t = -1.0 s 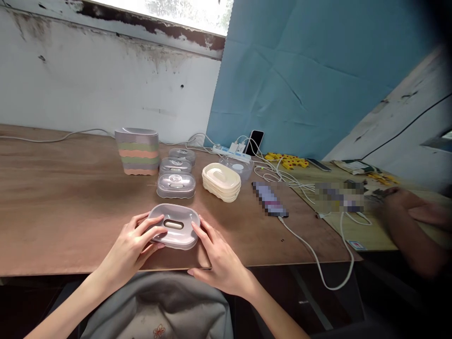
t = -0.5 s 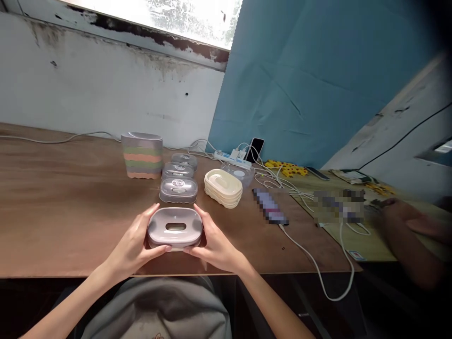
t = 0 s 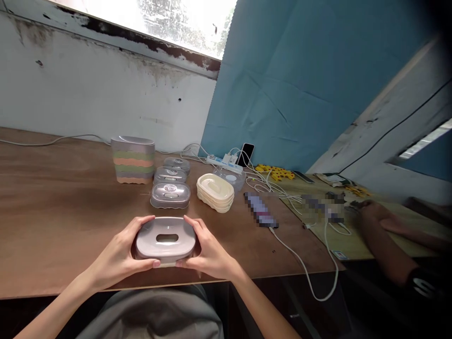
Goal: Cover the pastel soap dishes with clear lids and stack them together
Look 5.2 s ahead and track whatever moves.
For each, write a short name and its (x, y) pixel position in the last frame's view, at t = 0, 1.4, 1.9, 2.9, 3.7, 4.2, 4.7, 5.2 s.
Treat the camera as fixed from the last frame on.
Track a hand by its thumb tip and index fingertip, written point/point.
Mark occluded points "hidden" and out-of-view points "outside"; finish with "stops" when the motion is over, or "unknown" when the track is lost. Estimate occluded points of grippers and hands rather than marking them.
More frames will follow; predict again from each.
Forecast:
lavender slotted soap dish: (166, 239) (168, 255) (167, 253) stops
cream soap dish base: (167, 263) (169, 279) (168, 252) (167, 251) (167, 251) (165, 251) stops
clear lid with sticker: (230, 177) (230, 177) (230, 177) (232, 182) (232, 170) (167, 243) (167, 247) (165, 248)
left hand: (159, 256)/(156, 219) (156, 275)/(162, 235) (152, 272)/(160, 233) (151, 271)/(160, 233) (154, 279)/(152, 224) (150, 269)/(149, 220) (147, 265)/(149, 226) (148, 268)/(149, 229)
right hand: (177, 268)/(182, 216) (180, 293)/(183, 232) (175, 288)/(180, 230) (237, 180)/(234, 181) (251, 191)/(258, 183) (191, 220)/(190, 223) (189, 221)/(188, 231) (187, 223)/(186, 234)

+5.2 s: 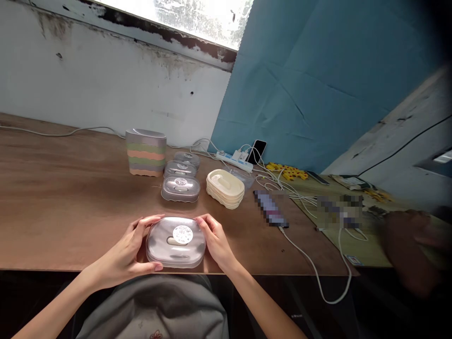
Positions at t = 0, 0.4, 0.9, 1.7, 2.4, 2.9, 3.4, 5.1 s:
lavender slotted soap dish: (176, 244) (176, 244) (175, 242) (189, 145) (182, 155) hidden hidden (187, 155)
clear lid with sticker: (177, 239) (177, 239) (176, 238) (190, 140) (182, 152) hidden hidden (188, 150)
lavender slotted soap dish: (146, 137) (146, 137) (146, 137) (146, 137) (146, 137) (144, 137) (142, 127) (117, 196)
green slotted soap dish: (146, 148) (146, 148) (146, 148) (146, 148) (146, 148) (144, 149) (143, 143) (176, 236)
left hand: (160, 256)/(161, 220) (159, 251)/(164, 218) (159, 254)/(164, 219) (155, 240)/(162, 222) (157, 245)/(164, 232) (156, 246)/(162, 235) (150, 233)/(150, 209) (118, 205)/(90, 190)
right hand: (198, 217)/(196, 227) (199, 217)/(195, 223) (175, 279)/(179, 229) (192, 157)/(199, 140) (189, 151)/(191, 148) (156, 142)/(155, 138) (164, 139)/(162, 138) (188, 267)/(196, 214)

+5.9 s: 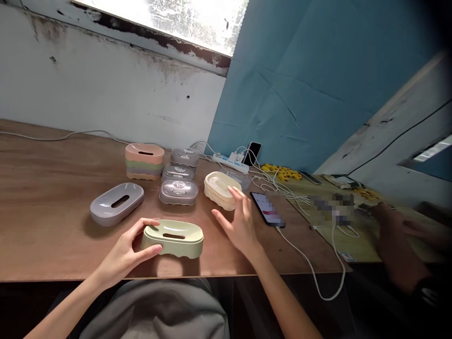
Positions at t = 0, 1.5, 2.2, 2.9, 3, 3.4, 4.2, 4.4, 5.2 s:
green slotted soap dish: (172, 237) (174, 241) (175, 243) (177, 244) (177, 244) (176, 247) (177, 239) (178, 239) (182, 242)
cream soap dish base: (222, 186) (174, 263) (177, 241) (177, 242) (177, 242) (175, 242) (177, 236) (178, 237) (181, 239)
clear lid with sticker: (239, 180) (239, 180) (239, 180) (241, 170) (245, 157) (179, 242) (179, 233) (179, 233) (182, 236)
left hand: (161, 242)/(158, 226) (160, 261)/(162, 233) (160, 262)/(173, 239) (160, 261)/(165, 221) (162, 261)/(163, 219) (163, 267)/(160, 215) (161, 242)/(156, 214) (161, 244)/(157, 215) (163, 254)/(163, 219)
right hand: (213, 210)/(226, 188) (189, 272)/(202, 215) (241, 187)/(240, 180) (250, 173)/(244, 173) (256, 176)/(248, 174) (201, 215)/(193, 223) (180, 256)/(189, 212) (180, 258)/(187, 213) (191, 266)/(191, 216)

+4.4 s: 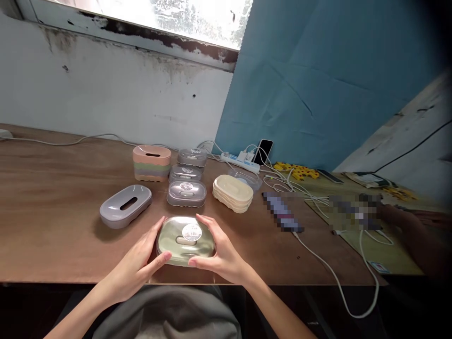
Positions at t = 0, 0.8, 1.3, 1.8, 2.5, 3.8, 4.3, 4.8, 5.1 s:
lavender slotted soap dish: (126, 205) (126, 205) (126, 205) (126, 205) (126, 205) (125, 205) (153, 215) (184, 247) (184, 248)
green slotted soap dish: (186, 244) (190, 246) (189, 249) (219, 195) (186, 166) stops
cream soap dish base: (186, 241) (188, 244) (187, 246) (219, 196) hidden hidden hidden hidden hidden
clear lid with sticker: (186, 238) (190, 241) (189, 243) (188, 197) (187, 158) stops
cream soap dish base: (233, 190) (233, 190) (233, 190) (233, 190) (233, 190) (204, 242) (185, 252) (188, 248) (186, 248)
left hand: (168, 249)/(164, 218) (171, 259)/(170, 222) (169, 261)/(168, 220) (156, 238)/(164, 222) (163, 248)/(171, 238) (122, 214)/(100, 199) (132, 236)/(132, 221) (158, 261)/(169, 233) (163, 263)/(173, 234)
right hand: (188, 264)/(195, 216) (199, 273)/(199, 219) (197, 280)/(196, 226) (236, 192)/(217, 195) (191, 179)/(196, 153) (215, 266)/(225, 216) (202, 291)/(210, 217) (201, 283)/(207, 222) (214, 257)/(217, 213)

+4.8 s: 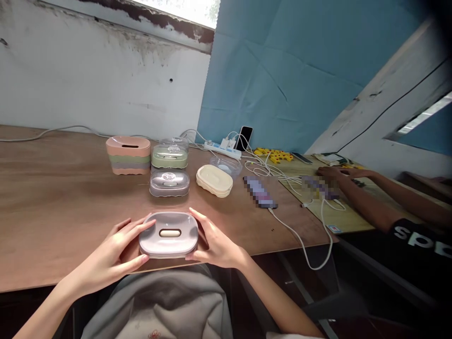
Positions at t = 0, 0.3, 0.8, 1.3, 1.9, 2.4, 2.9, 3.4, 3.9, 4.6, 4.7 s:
lavender slotted soap dish: (169, 234) (169, 235) (168, 235) (168, 235) (169, 239) (168, 239) (165, 238) (163, 238) (164, 234) (162, 176) (161, 177)
clear lid with sticker: (227, 167) (227, 167) (225, 166) (234, 160) (172, 230) (168, 233) (165, 232) (163, 232) (164, 228) (162, 169) (162, 170)
lavender soap dish with clear lid: (169, 183) (169, 183) (169, 183) (169, 183) (169, 183) (169, 183) (169, 183) (169, 183) (169, 183) (169, 183) (162, 190)
left hand: (143, 250)/(153, 223) (148, 251)/(157, 223) (148, 251)/(158, 225) (149, 252)/(157, 221) (148, 252)/(150, 212) (145, 250)/(149, 216) (146, 249)/(148, 212) (145, 248)/(147, 215) (143, 246)/(140, 209) (145, 246)/(147, 215) (145, 246)/(147, 215)
right hand: (186, 264)/(189, 208) (197, 239)/(199, 199) (232, 170)/(231, 172) (259, 168)/(245, 173) (195, 200)/(199, 219) (179, 220)/(179, 216) (174, 221)/(170, 216) (174, 220)/(166, 218) (173, 256)/(165, 219) (169, 191)/(163, 166) (167, 193)/(156, 171)

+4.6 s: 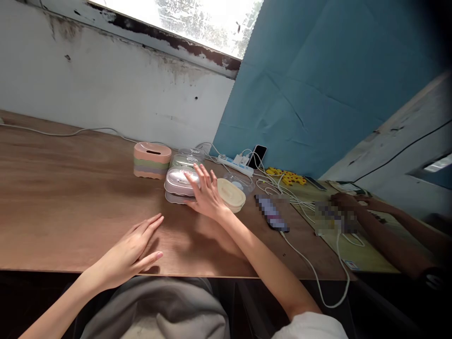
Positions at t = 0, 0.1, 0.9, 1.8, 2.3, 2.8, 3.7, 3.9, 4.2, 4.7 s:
lavender slotted soap dish: (182, 184) (181, 185) (184, 170) (189, 168) stops
clear lid with sticker: (182, 177) (182, 178) (185, 165) (190, 161) stops
lavender soap dish with clear lid: (179, 197) (179, 197) (182, 182) (189, 180) stops
pink slotted soap dish: (153, 152) (153, 152) (153, 152) (153, 152) (156, 151) (165, 148) (184, 224) stops
cream soap dish base: (232, 193) (232, 193) (232, 193) (232, 193) (238, 190) (249, 191) (197, 225) (197, 224) (196, 224) (193, 224)
left hand: (160, 250)/(164, 219) (160, 250)/(164, 219) (160, 251)/(167, 230) (169, 224)/(174, 199) (158, 153)/(158, 148) (156, 154)/(157, 154) (181, 234)/(188, 235) stops
right hand: (185, 199)/(183, 175) (183, 201)/(177, 178) (186, 185)/(176, 171) (213, 192)/(220, 173) (225, 204)/(237, 185) (222, 204)/(242, 183) (187, 257)/(207, 199) (191, 246)/(202, 200) (243, 186)/(238, 183) (244, 188)/(240, 189)

